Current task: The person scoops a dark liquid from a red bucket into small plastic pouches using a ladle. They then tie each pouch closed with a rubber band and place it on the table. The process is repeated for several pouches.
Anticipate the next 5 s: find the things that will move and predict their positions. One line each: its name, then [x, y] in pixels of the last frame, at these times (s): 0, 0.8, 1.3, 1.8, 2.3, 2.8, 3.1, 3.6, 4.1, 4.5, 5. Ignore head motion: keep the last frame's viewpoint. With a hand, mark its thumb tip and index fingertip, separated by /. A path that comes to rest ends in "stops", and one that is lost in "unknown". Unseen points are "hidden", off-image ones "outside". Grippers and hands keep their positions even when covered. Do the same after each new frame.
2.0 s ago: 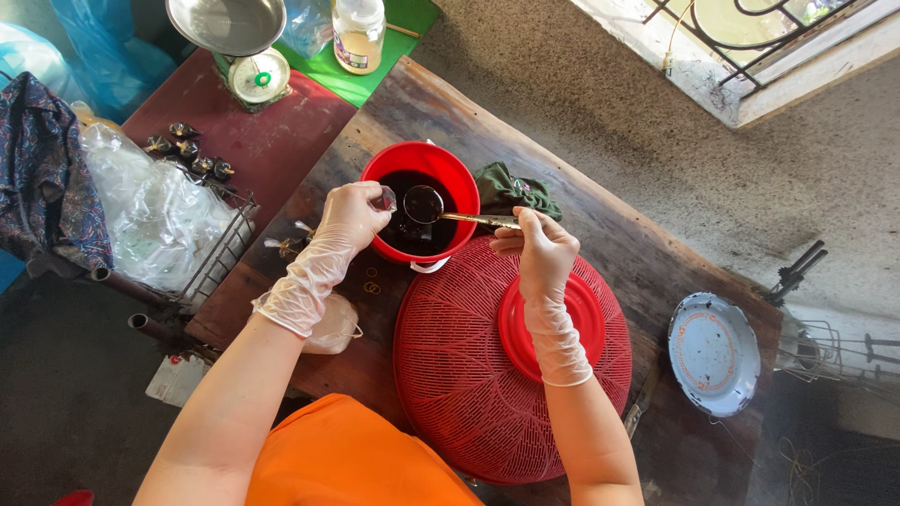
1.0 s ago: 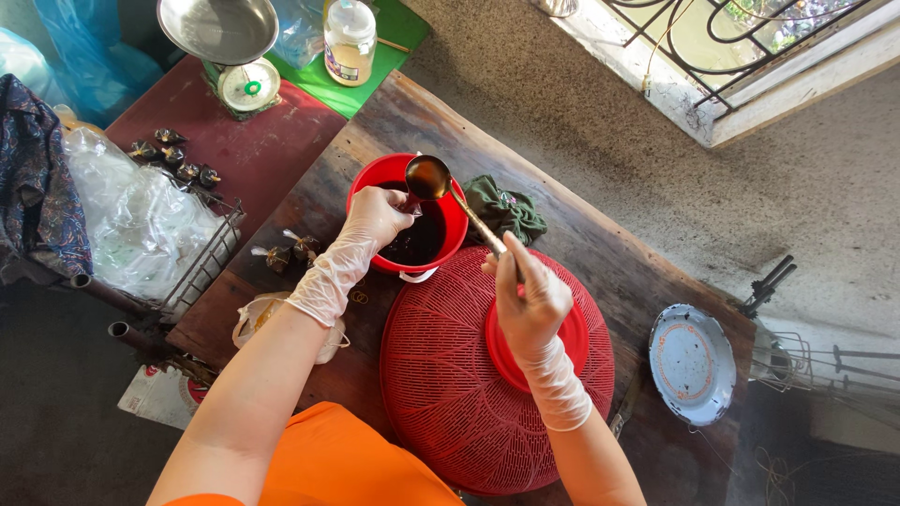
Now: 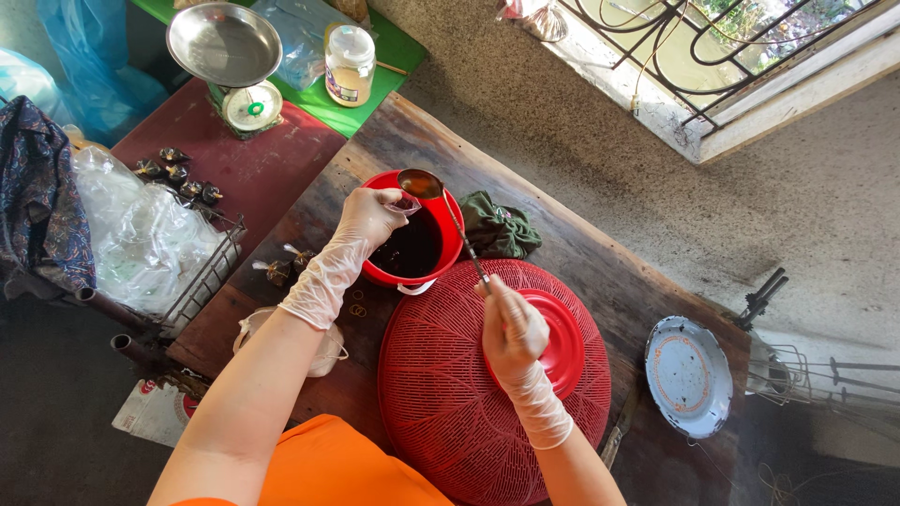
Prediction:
metal ladle: [454, 225] [434, 265] [462, 235] stops
small clear plastic pouch: [405, 205] [405, 222] [422, 220] [422, 230] [413, 245] [415, 245] [412, 241] [409, 237] [407, 240] [406, 250] [409, 247]
left hand: [406, 218]/[404, 196] [395, 227]/[407, 215] [421, 232]/[424, 215] [418, 234]/[406, 221] [402, 235]/[397, 217] [409, 224]/[401, 220] [412, 234]/[414, 223] [412, 228]/[407, 222] [404, 221]/[405, 221] [396, 233]/[404, 232] [416, 231]/[413, 221]
right hand: [490, 293]/[497, 276] [436, 243]/[435, 237] [432, 228]/[429, 234] [436, 229]/[432, 232] [438, 240]/[438, 236] [429, 234]/[433, 233] [421, 236]/[423, 234] [416, 242]/[417, 240] [418, 237]/[417, 236] [424, 239]/[418, 234] [424, 238]/[426, 225]

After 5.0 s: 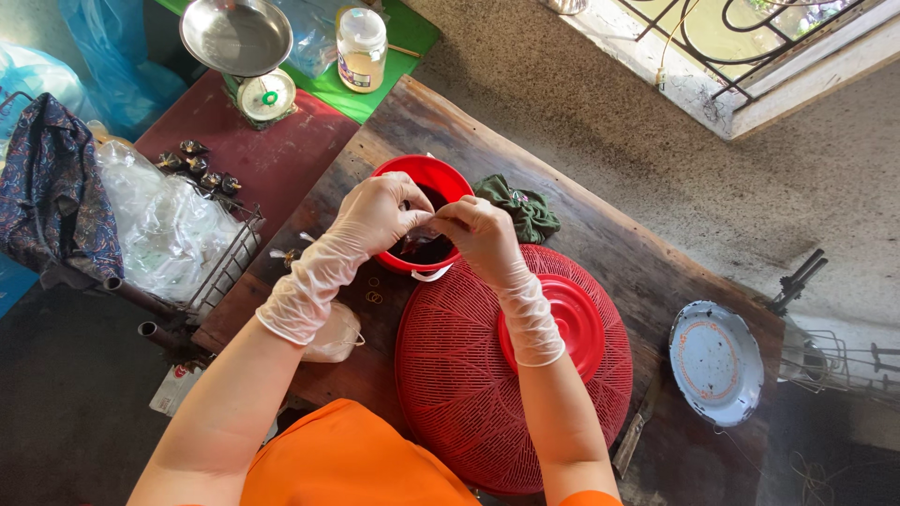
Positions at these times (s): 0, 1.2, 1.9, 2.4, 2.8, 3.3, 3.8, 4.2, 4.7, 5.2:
small clear plastic pouch: [420, 236] [421, 244] [355, 250] [322, 264] [327, 266] [372, 269] [427, 273] [428, 267] [430, 275] [433, 241]
yellow rubber band: [373, 281] [373, 281] [373, 281] [384, 272] [394, 263] [409, 252] [442, 231] [444, 227] [455, 236] [464, 228]
left hand: [427, 220]/[424, 210] [434, 235]/[441, 221] [363, 230]/[359, 219] [324, 247]/[315, 243] [333, 246]/[327, 238] [383, 263]/[380, 250] [431, 252]/[431, 250] [437, 255]/[439, 244] [443, 266]/[446, 252] [437, 216]/[419, 217]
right hand: [435, 227]/[437, 214] [431, 221]/[430, 216] [388, 305]/[390, 296] [389, 277]/[394, 279] [386, 282]/[391, 282] [415, 257]/[424, 254] [445, 237]/[447, 221] [453, 233]/[465, 220] [471, 239]/[471, 246] [488, 231]/[495, 244]

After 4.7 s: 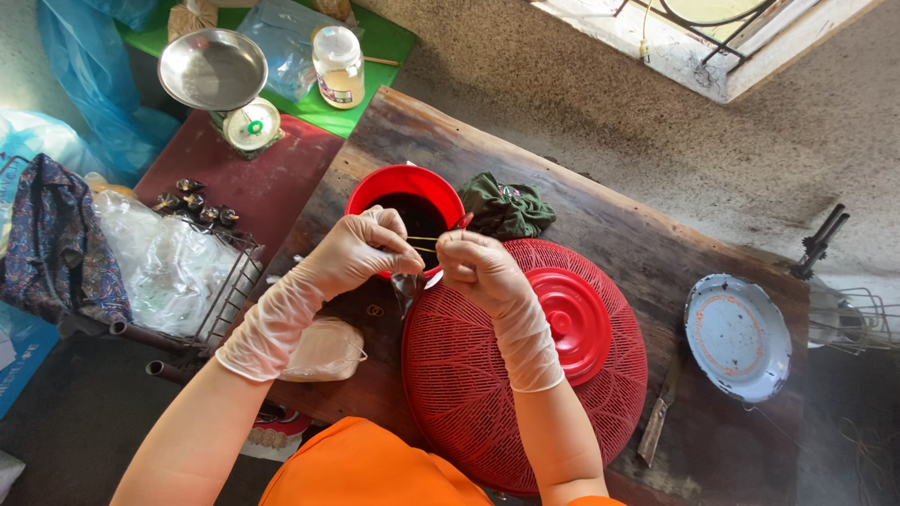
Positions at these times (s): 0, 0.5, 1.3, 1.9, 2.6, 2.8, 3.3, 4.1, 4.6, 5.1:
small clear plastic pouch: [405, 285] [405, 250] [485, 236] [412, 246] [413, 223] [415, 220] [393, 243] [413, 246] [396, 260] [420, 251]
yellow rubber band: [422, 243] [430, 233] [437, 257] [413, 232] [406, 237] [404, 238] [399, 241] hidden hidden [396, 237]
left hand: [417, 274]/[420, 260] [406, 224]/[388, 228] [473, 206]/[469, 217] [409, 212]/[404, 217] [397, 229]/[408, 219] [400, 226]/[416, 212] [386, 209]/[385, 216] [409, 218]/[395, 226] [398, 235]/[384, 225] [389, 240]/[374, 237]
right hand: [445, 243]/[445, 250] [461, 232]/[470, 245] [455, 255]/[443, 262] [439, 231]/[425, 230] [417, 251]/[416, 233] [419, 239]/[419, 230] [406, 261]/[410, 268] [422, 201]/[428, 181] [397, 236]/[383, 228] [433, 221]/[410, 230]

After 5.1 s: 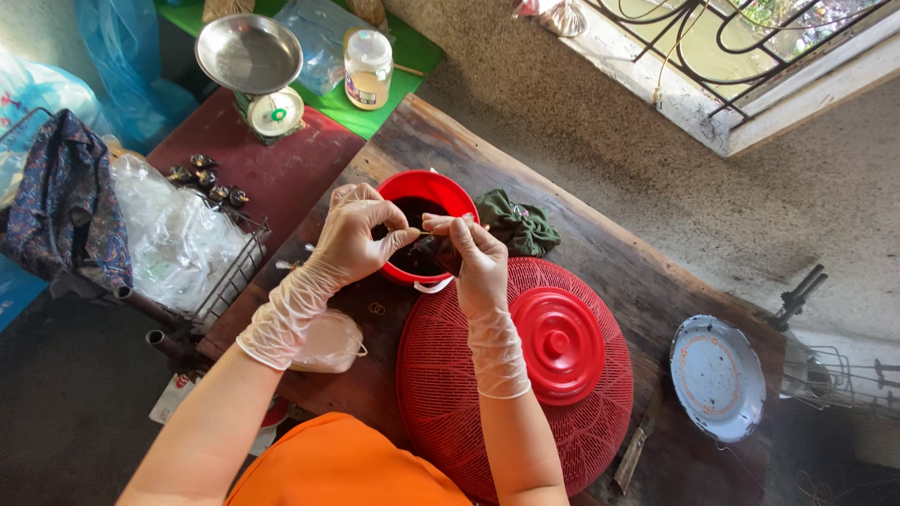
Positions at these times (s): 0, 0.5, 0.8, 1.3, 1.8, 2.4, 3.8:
small clear plastic pouch: [442, 252] [442, 252] [448, 243] [447, 248] [389, 238] [371, 255] [367, 247]
yellow rubber band: [425, 233] hidden hidden hidden [385, 225] hidden hidden
left hand: [412, 237]/[398, 232] [423, 289]/[424, 271] [430, 291]/[453, 252] [377, 232]/[389, 222] [378, 241]/[389, 214] [360, 265]/[380, 241] [379, 261]/[387, 222]
right hand: [459, 224]/[436, 230] [459, 217]/[440, 237] [478, 210]/[449, 227] [474, 208]/[447, 225] [407, 231]/[394, 219] [380, 252]/[381, 254] [392, 239]/[393, 225]

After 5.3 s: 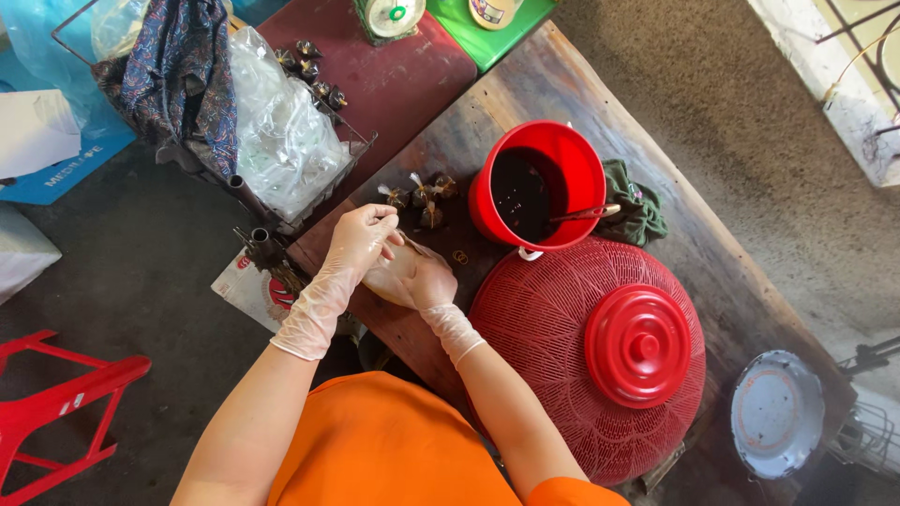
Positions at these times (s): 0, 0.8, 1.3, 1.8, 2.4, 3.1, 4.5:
small clear plastic pouch: hidden [448, 221] [473, 234] [496, 231] [534, 255] [505, 262] [526, 175]
left hand: [394, 218]/[397, 217] [447, 246]/[445, 234] [468, 234]/[460, 237] [501, 226]/[482, 245] [549, 214]/[542, 216] [541, 230]/[525, 231] [517, 197]/[523, 193]
right hand: [400, 276]/[412, 266] [468, 241]/[449, 234] [493, 225]/[491, 228] [522, 223]/[515, 217] [560, 224]/[560, 221] [552, 242]/[544, 256] [523, 201]/[549, 193]

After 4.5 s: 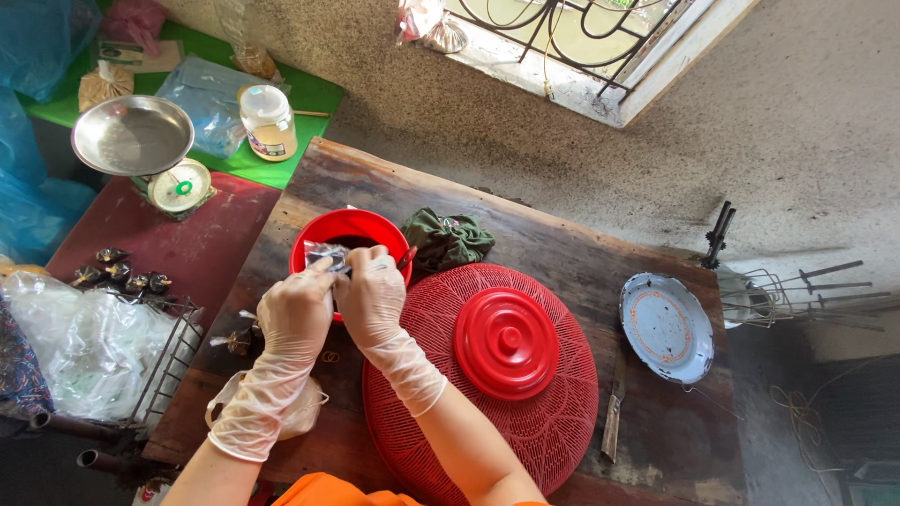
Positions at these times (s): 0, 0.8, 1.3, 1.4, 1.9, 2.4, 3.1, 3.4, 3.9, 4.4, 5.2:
metal ladle: [405, 259] [405, 259] [405, 259] [405, 259] [403, 263] [358, 280] [368, 279] [374, 242] [370, 248] [388, 269] [417, 258]
small clear plastic pouch: [326, 259] [334, 286] [331, 277] [340, 272] [284, 273] [291, 273] [302, 275] [293, 275] [298, 275] [306, 276] [346, 263]
left hand: [330, 278]/[333, 273] [309, 287]/[323, 276] [300, 270]/[316, 254] [303, 262]/[321, 252] [287, 266]/[282, 254] [301, 277]/[297, 265] [312, 282]/[306, 266] [303, 285]/[299, 269] [311, 285]/[303, 263] [315, 291]/[306, 262] [352, 279]/[346, 255]
right hand: [339, 279]/[352, 263] [355, 288]/[353, 276] [350, 301]/[344, 280] [339, 305]/[331, 303] [410, 251]/[427, 236] [358, 285]/[364, 283] [383, 282]/[392, 285] [389, 261]/[388, 249] [394, 276]/[391, 261] [435, 257]/[428, 254] [478, 244]/[468, 241]

